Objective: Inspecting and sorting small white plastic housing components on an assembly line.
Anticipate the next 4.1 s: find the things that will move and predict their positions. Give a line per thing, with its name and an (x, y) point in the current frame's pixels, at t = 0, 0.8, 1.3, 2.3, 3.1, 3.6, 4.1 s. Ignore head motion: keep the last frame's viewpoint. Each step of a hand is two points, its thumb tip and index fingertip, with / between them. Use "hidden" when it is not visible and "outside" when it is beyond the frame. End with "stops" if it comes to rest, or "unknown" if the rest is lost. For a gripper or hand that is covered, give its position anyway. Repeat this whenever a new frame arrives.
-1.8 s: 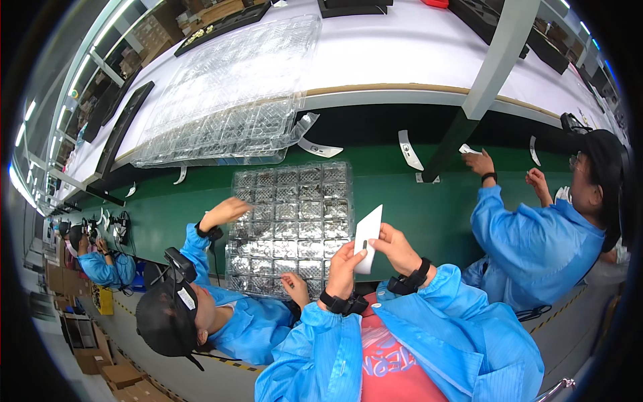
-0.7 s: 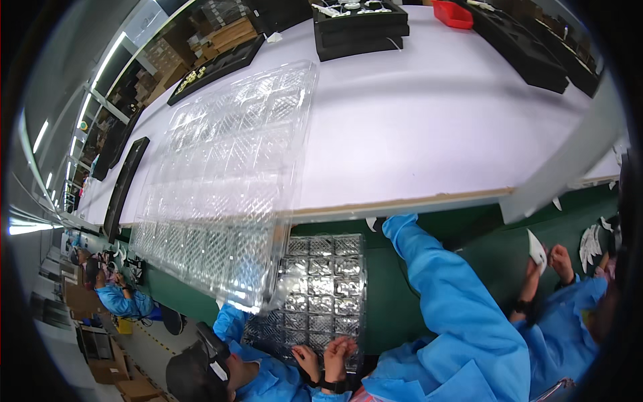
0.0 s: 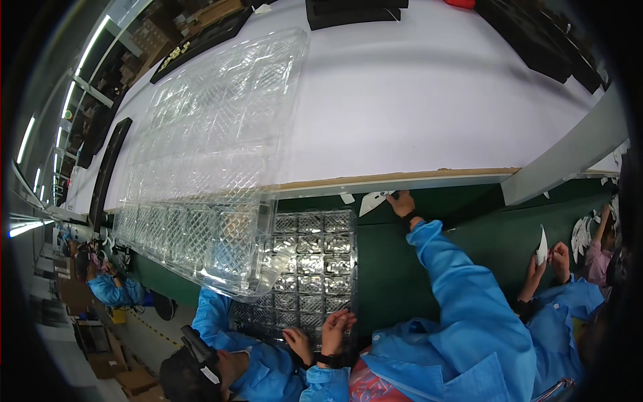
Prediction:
white curved plastic housing: (375, 201) (348, 298) (317, 326) (295, 336) (301, 332) (310, 335) (321, 332)
left hand: (344, 317)/(347, 311) (358, 307)/(341, 283) (339, 326)/(328, 311) (326, 332)/(317, 326) (331, 327)/(320, 314) (338, 330)/(324, 314) (346, 327)/(332, 309)
right hand: (388, 193)/(395, 187) (362, 298)/(361, 302) (351, 279)/(349, 272) (340, 262)/(337, 262) (339, 294)/(336, 292) (349, 314)/(343, 310) (354, 313)/(351, 310)

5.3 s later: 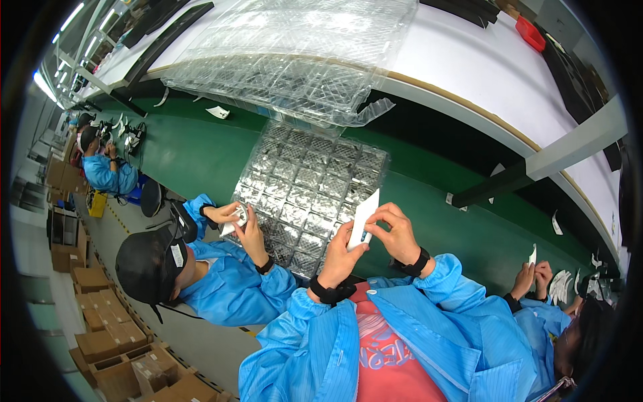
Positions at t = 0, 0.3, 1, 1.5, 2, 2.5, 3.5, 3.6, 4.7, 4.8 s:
white curved plastic housing: (364, 218) (364, 220) (376, 218) (386, 216) (410, 224) (405, 217) (467, 163) stops
white curved plastic housing: (497, 170) (497, 170) (497, 170) (497, 170) (497, 170) (497, 170) (426, 158) (432, 159) (303, 234) (301, 237)
left hand: (366, 245)/(355, 222) (367, 241)/(357, 222) (373, 235)/(371, 223) (380, 223)/(383, 218) (396, 219)/(399, 218) (397, 208)/(398, 208) (345, 239)/(348, 236) (348, 239)/(351, 236) (310, 242)/(316, 236) (310, 244)/(316, 238)
right hand: (368, 228)/(371, 223) (369, 231)/(372, 224) (376, 228)/(387, 201) (403, 215)/(394, 207) (396, 232)/(398, 221) (398, 234)/(403, 224) (421, 164)/(431, 160) (423, 169)/(431, 165) (336, 248)/(325, 245) (335, 248)/(324, 245)

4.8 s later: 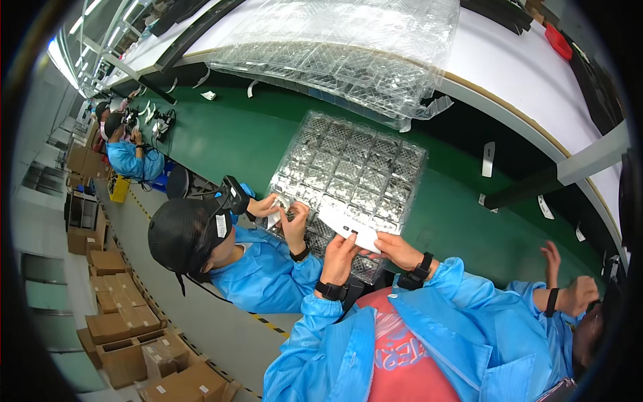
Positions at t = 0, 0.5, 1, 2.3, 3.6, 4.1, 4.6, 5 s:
white curved plastic housing: (351, 227) (353, 218) (354, 218) (357, 239) (399, 226) (410, 235) stops
left hand: (352, 235)/(357, 230) (356, 230)/(361, 223) (355, 231)/(359, 224) (360, 258)/(355, 250) (392, 241)/(388, 224) (398, 253)/(395, 233) (398, 251)/(393, 232) (401, 247)/(396, 233)
right hand: (376, 242)/(364, 238) (378, 237)/(366, 232) (389, 228)/(382, 223) (397, 190)/(395, 189) (417, 234)/(414, 229) (414, 241)/(412, 237) (411, 238)/(410, 231) (409, 238)/(415, 230)

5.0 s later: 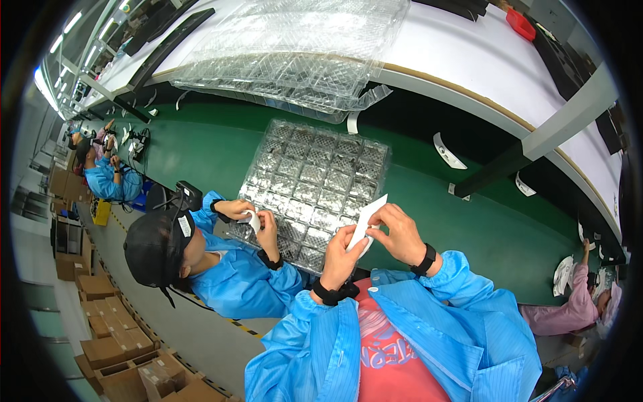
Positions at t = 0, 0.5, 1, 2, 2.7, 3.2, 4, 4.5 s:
white curved plastic housing: (365, 223) (373, 219) (391, 196) (369, 117) (369, 117) (369, 117) hidden hidden
white curved plastic housing: (448, 152) (448, 152) (448, 152) (409, 140) (413, 155) (369, 231) (322, 227) (306, 225)
left hand: (365, 242)/(360, 228) (366, 237)/(362, 226) (378, 219)/(369, 210) (362, 237)/(362, 233) (359, 221)/(358, 217) (347, 241)/(342, 213) (339, 262)/(336, 257) (329, 255)/(326, 252)
right hand: (371, 231)/(376, 223) (370, 229)/(370, 212) (384, 207)/(385, 199) (398, 140)/(405, 132) (409, 190)/(400, 191) (384, 246)/(378, 256) (364, 202)/(364, 201) (361, 202)/(360, 201)

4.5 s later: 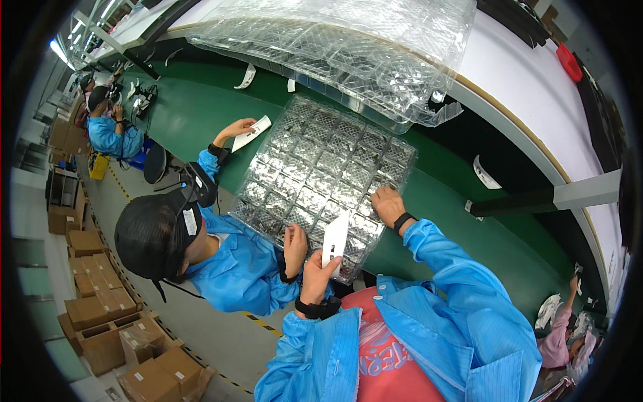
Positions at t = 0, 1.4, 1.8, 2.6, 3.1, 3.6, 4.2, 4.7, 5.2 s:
white curved plastic housing: (335, 241) (366, 233) (399, 241) (398, 247) (399, 251) (425, 233) (459, 170) (454, 153) (454, 153)
white curved plastic housing: (485, 174) (485, 174) (485, 174) (485, 174) (485, 174) (485, 174) (485, 174) (395, 134) (393, 176)
left hand: (339, 258)/(336, 253) (364, 248)/(364, 239) (385, 255)/(387, 246) (387, 261)/(388, 255) (387, 257)/(385, 258) (392, 253)/(387, 242) (366, 264)/(365, 260) (366, 266)/(364, 261) (370, 246)/(367, 239)
right hand: (377, 202)/(376, 200) (396, 233)/(393, 227) (400, 244)/(397, 239) (395, 245)/(403, 232) (394, 248)/(396, 231) (415, 230)/(416, 216) (461, 157)/(467, 152) (422, 135)/(428, 129) (411, 192)/(408, 195)

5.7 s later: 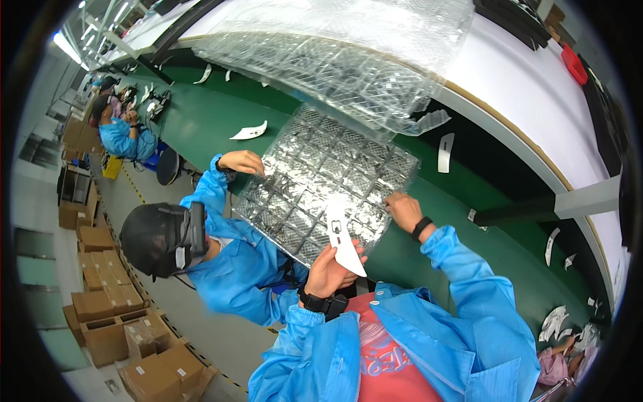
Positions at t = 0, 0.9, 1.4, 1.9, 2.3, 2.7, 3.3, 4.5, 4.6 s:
white curved plastic housing: (343, 236) (336, 250) (350, 257) (393, 263) (390, 272) (389, 289) (397, 271) (415, 288) (416, 288)
left hand: (334, 247)/(349, 238) (337, 257)/(340, 244) (358, 261)/(350, 246) (386, 268)/(378, 244) (384, 273)/(376, 244) (377, 282)/(382, 258) (383, 253)/(388, 237) (390, 262)/(389, 237) (390, 261)/(388, 236)
right hand: (390, 206)/(388, 205) (387, 199)/(386, 199) (391, 216)/(390, 216) (405, 249)/(401, 242) (394, 252)/(392, 246) (394, 245)/(396, 239) (413, 233)/(413, 231) (398, 258)/(402, 252) (398, 258)/(402, 251)

